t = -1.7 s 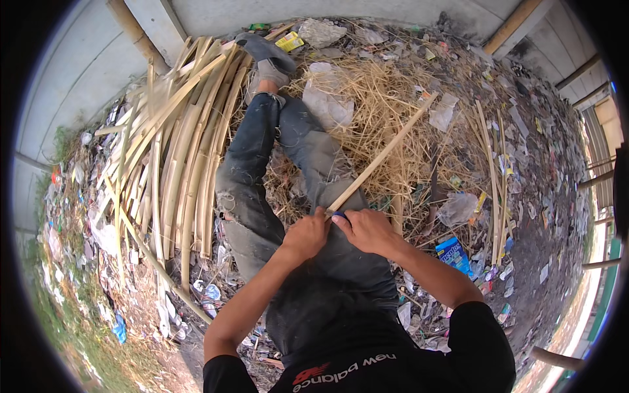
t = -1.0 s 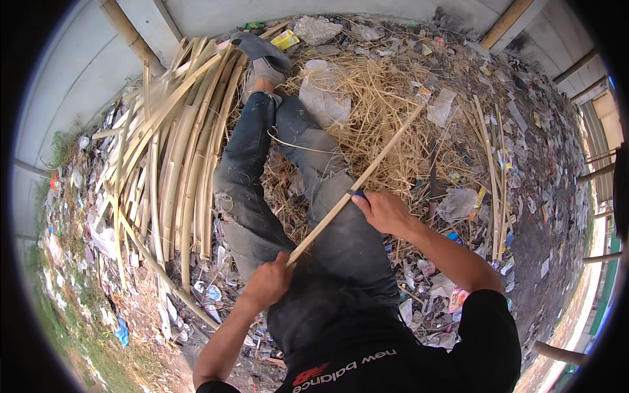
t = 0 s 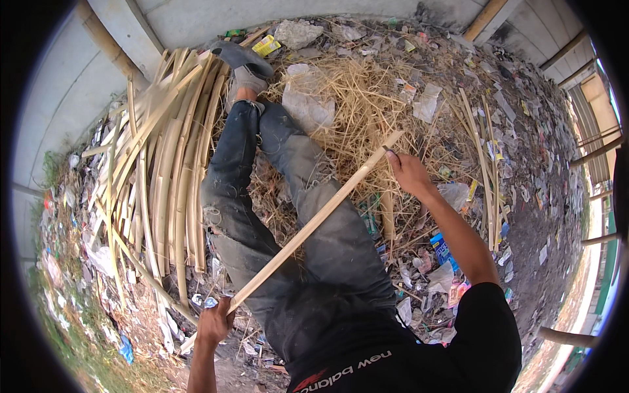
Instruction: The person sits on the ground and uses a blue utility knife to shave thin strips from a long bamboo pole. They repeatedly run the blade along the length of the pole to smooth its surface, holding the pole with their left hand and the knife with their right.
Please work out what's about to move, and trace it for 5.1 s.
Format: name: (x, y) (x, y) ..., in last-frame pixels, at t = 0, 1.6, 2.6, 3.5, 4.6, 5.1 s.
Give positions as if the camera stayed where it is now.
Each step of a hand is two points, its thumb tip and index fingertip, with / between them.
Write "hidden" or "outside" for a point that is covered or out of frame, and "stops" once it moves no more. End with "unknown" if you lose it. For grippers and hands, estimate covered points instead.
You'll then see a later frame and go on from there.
long flat bamboo strip: (300, 239) (289, 237) (303, 228) (323, 207) (330, 200) (325, 203)
blue utility knife: (390, 151) (368, 168) (368, 162) (348, 180) (371, 157) (344, 184)
left hand: (230, 312)/(226, 301) (219, 313)/(214, 302) (246, 296)/(239, 287) (294, 256)/(285, 253) (301, 260)/(289, 246) (299, 255)/(299, 253)
right hand: (388, 154)/(395, 168) (366, 170)/(371, 185) (367, 160)/(369, 177) (347, 177)/(349, 191) (366, 160)/(369, 173) (347, 177)/(355, 193)

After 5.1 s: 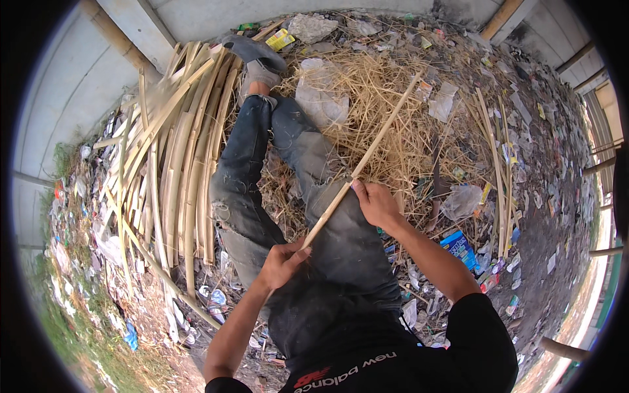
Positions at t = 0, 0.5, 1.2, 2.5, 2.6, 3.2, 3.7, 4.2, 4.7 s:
blue utility knife: (356, 183) (358, 176) (347, 214) (359, 199) (347, 208) (360, 197) (352, 215) (350, 215) (352, 191)
left hand: (308, 253)/(308, 250) (309, 248)/(312, 244) (313, 246)/(317, 240) (312, 241)/(321, 243) (313, 241)/(322, 243) (318, 247)/(318, 238) (319, 249)/(311, 237) (314, 244)/(319, 243) (311, 241)/(318, 252)
right hand: (359, 175)/(367, 192) (353, 185)/(360, 200) (335, 205)/(357, 223) (354, 198)/(366, 209) (343, 210)/(359, 217) (344, 209)/(356, 202) (337, 220)/(350, 220) (344, 219)/(362, 221) (340, 202)/(360, 210)

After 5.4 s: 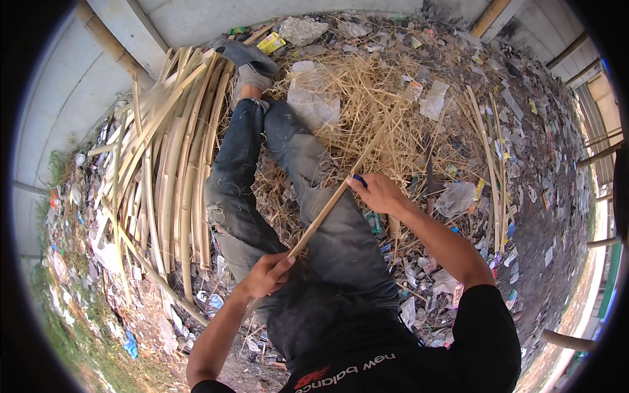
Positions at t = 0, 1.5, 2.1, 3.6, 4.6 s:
long flat bamboo strip: (326, 209) (307, 222) (298, 231) (297, 225) (295, 232)
blue utility knife: (359, 180) (416, 136) (391, 168) (359, 179) (378, 178)
left hand: (292, 260)/(296, 269) (214, 308)/(213, 296) (206, 313)/(199, 315) (203, 312)/(197, 315) (199, 313)/(187, 314)
right hand: (350, 184)/(366, 195) (413, 140)/(421, 155) (386, 168)/(395, 178) (361, 172)/(369, 178) (375, 180)/(384, 189)

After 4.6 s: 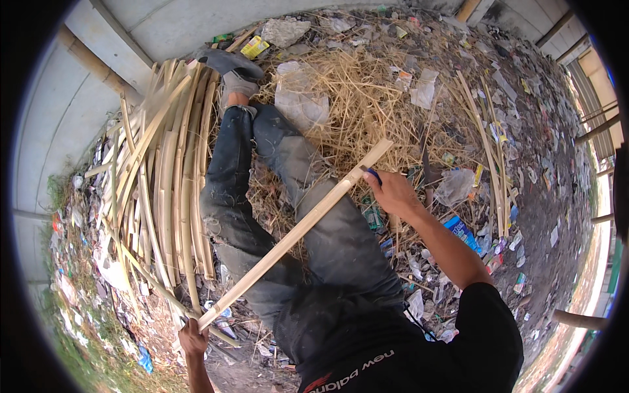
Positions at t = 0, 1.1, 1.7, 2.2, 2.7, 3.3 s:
blue utility knife: (372, 174) (361, 191) (383, 155) (365, 175) (399, 147) (364, 168)
right hand: (369, 176)/(380, 184) (360, 186)/(370, 192) (377, 158)/(384, 170) (359, 179)/(369, 184) (389, 146)/(394, 157) (357, 170)/(364, 177)

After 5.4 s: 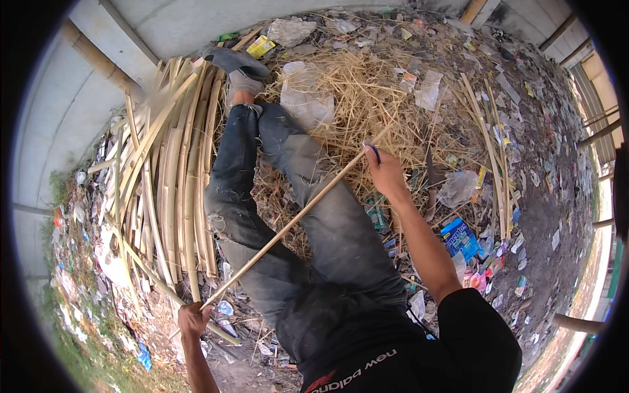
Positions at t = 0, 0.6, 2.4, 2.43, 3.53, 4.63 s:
long flat bamboo strip: (290, 225) (295, 219) (330, 187) (330, 186) (330, 184) (327, 180)
blue utility knife: (374, 152) (351, 170) (357, 161) (356, 160) (356, 212) (436, 207)
left hand: (213, 304)/(201, 312) (226, 294)/(212, 301) (304, 235)/(298, 233) (305, 234)/(299, 232) (312, 232)/(302, 233) (307, 229)/(296, 237)
right hand: (367, 150)/(367, 159) (348, 170)/(353, 172) (350, 164)/(357, 178) (346, 169)/(354, 182) (347, 221)/(362, 224) (427, 209)/(429, 208)

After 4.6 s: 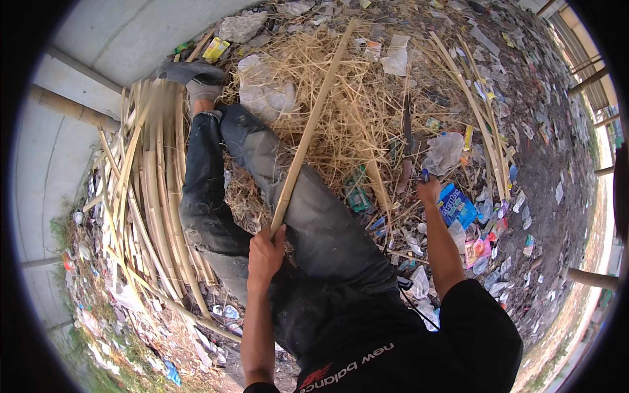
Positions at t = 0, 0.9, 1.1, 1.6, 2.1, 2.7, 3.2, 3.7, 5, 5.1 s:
long flat bamboo strip: (294, 173) (295, 172) (295, 172) (294, 175) (196, 74) (95, 252) (262, 235) (284, 231) stops
blue utility knife: (426, 176) (432, 182) (431, 183) (426, 180) (297, 163) (246, 189) (284, 143) (304, 197) (307, 189) (306, 175)
left hand: (283, 226)/(274, 236) (284, 226)/(275, 238) (284, 227)/(274, 238) (284, 227)/(275, 237) (228, 213)/(226, 197) (179, 276)/(139, 280) (262, 242)/(260, 246) (291, 221)/(283, 222) (284, 231)/(279, 232) (283, 231)/(278, 232)
right hand: (415, 180)/(418, 178) (422, 184)/(423, 186) (421, 184)/(423, 187) (419, 183)/(426, 177) (267, 178)/(265, 158) (244, 196)/(224, 180) (276, 170)/(281, 146) (299, 204)/(316, 195) (301, 200)/(329, 195) (300, 187)/(328, 184)

